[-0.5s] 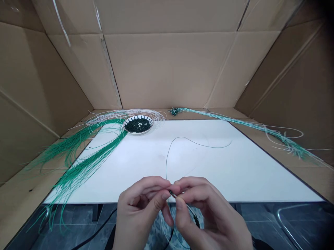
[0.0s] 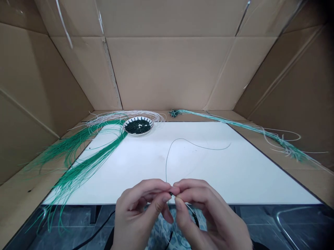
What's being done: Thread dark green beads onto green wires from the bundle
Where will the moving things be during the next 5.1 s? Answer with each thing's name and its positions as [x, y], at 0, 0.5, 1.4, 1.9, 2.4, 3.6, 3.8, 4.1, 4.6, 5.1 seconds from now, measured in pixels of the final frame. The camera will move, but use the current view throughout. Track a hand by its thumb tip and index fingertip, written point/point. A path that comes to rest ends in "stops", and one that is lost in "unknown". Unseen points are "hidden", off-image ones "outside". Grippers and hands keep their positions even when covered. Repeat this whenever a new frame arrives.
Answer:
small dark green bead: [171, 193] [170, 196] [174, 198] [175, 199] [175, 205] [174, 203] [174, 203] [174, 203] [172, 195] hidden
single white wire: [192, 212] [189, 215] [193, 215] [194, 218] [193, 221] [194, 209] [193, 210] [193, 208] [173, 229] [166, 221]
left hand: [175, 191]/[170, 190] [169, 193]/[170, 194] [174, 196]/[172, 199] [175, 196]/[174, 198] [177, 203]/[175, 208] [174, 203]/[173, 208] [173, 203]/[173, 209] [169, 203]/[173, 210] [174, 193]/[171, 199] [167, 180]/[165, 190]
right hand: [178, 198]/[176, 209] [175, 197]/[173, 210] [178, 197]/[176, 212] [179, 199]/[179, 212] [181, 205]/[181, 214] [179, 202]/[176, 213] [179, 203]/[177, 214] [180, 203]/[176, 211] [172, 194]/[173, 201] [171, 186]/[172, 193]

